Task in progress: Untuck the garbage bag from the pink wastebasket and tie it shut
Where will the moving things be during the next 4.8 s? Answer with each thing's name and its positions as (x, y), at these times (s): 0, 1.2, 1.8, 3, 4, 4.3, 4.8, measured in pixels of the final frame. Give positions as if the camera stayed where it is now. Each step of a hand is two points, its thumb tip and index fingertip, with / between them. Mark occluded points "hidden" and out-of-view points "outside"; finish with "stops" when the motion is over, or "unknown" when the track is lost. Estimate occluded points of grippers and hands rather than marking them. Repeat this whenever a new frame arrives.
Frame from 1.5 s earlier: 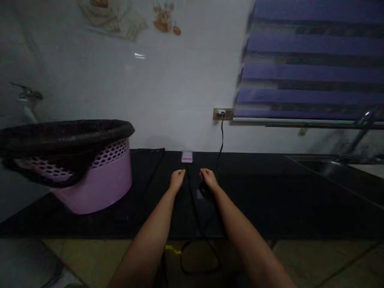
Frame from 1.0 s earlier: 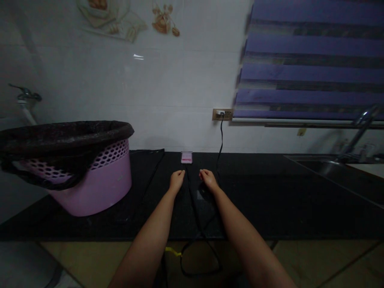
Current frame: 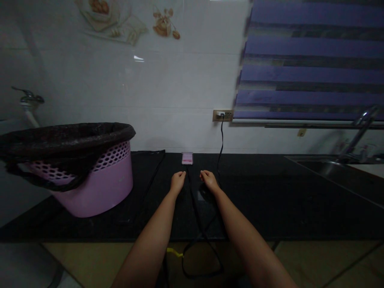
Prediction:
left hand: (184, 171)/(184, 179) (184, 172)/(185, 179) (184, 172)/(184, 180) (183, 172)/(182, 179) (159, 145)/(159, 144) (148, 132)/(150, 130) (138, 117)/(142, 117)
right hand: (201, 170)/(201, 178) (200, 171)/(202, 179) (200, 169)/(202, 178) (200, 171)/(202, 179) (187, 151)/(188, 159) (180, 145)/(180, 152) (169, 142)/(169, 148)

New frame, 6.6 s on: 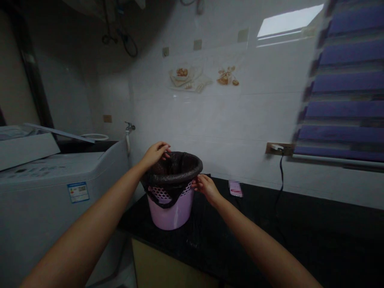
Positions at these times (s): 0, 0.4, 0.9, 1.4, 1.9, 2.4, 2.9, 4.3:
left hand: (168, 146)/(170, 147) (154, 145)/(155, 147) (136, 150)/(138, 150) (137, 158)/(138, 157) (142, 161)/(144, 162) (140, 162)/(142, 164) (143, 159)/(146, 164) (144, 159)/(147, 161)
right hand: (196, 174)/(195, 178) (199, 176)/(197, 177) (197, 170)/(196, 177) (197, 170)/(200, 176) (197, 170)/(200, 175) (199, 168)/(199, 174) (201, 166)/(200, 173) (195, 166)/(199, 172)

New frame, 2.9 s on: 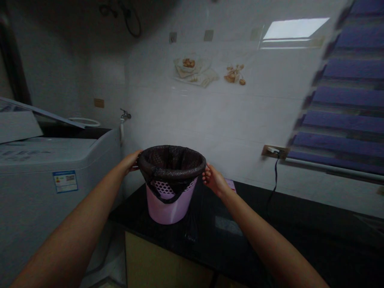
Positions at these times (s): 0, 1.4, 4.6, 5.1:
pink wastebasket lined with a black bag: (171, 184) (171, 183) (194, 183) (200, 185)
left hand: (144, 151)/(146, 156) (146, 151)/(148, 153) (170, 148)/(170, 151) (177, 149)/(177, 151)
right hand: (207, 163)/(204, 170) (201, 162)/(203, 168) (234, 164)/(234, 171) (242, 166)/(241, 174)

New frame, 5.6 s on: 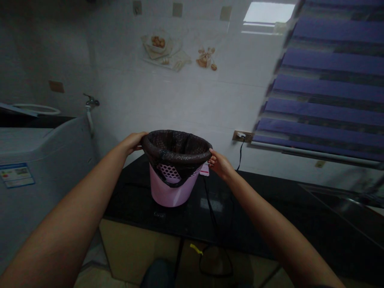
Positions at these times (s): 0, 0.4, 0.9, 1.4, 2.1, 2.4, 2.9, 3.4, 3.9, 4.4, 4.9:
pink wastebasket lined with a black bag: (175, 168) (183, 169) (192, 170) (200, 172) (210, 175) (214, 177) (219, 180) (220, 182) (221, 181) (224, 184) (226, 188)
left hand: (150, 135)/(151, 136) (158, 136)/(159, 138) (167, 137)/(168, 139) (175, 138)/(176, 140) (185, 142)/(184, 144) (188, 144)/(187, 147) (192, 148)/(191, 151) (192, 150)/(191, 153) (193, 151)/(192, 153) (194, 150)/(194, 153) (195, 154)/(194, 157)
right hand: (209, 149)/(210, 155) (218, 150)/(218, 155) (228, 152)/(227, 158) (236, 153)/(232, 158) (246, 158)/(242, 160) (251, 160)/(246, 161) (255, 163)/(251, 163) (256, 164)/(252, 166) (257, 165)/(254, 166) (264, 163)/(259, 166) (267, 169)/(260, 170)

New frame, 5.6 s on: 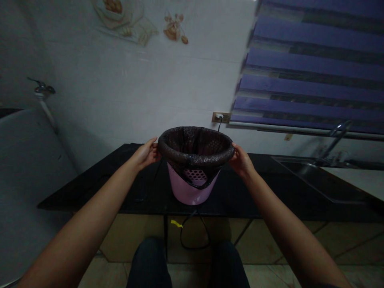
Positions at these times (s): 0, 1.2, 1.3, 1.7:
left hand: (157, 138)/(160, 146) (161, 148)/(163, 147) stops
right hand: (231, 143)/(228, 146) (227, 141)/(225, 144) (229, 140)/(227, 145) (226, 160)/(225, 163)

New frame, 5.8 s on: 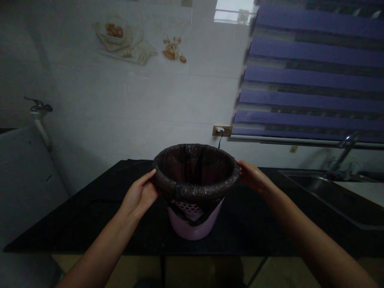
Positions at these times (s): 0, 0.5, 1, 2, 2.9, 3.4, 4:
left hand: (157, 171)/(164, 164) (157, 172)/(162, 167) (156, 171)/(161, 167) (156, 167)/(161, 166) (156, 164)/(161, 163) stops

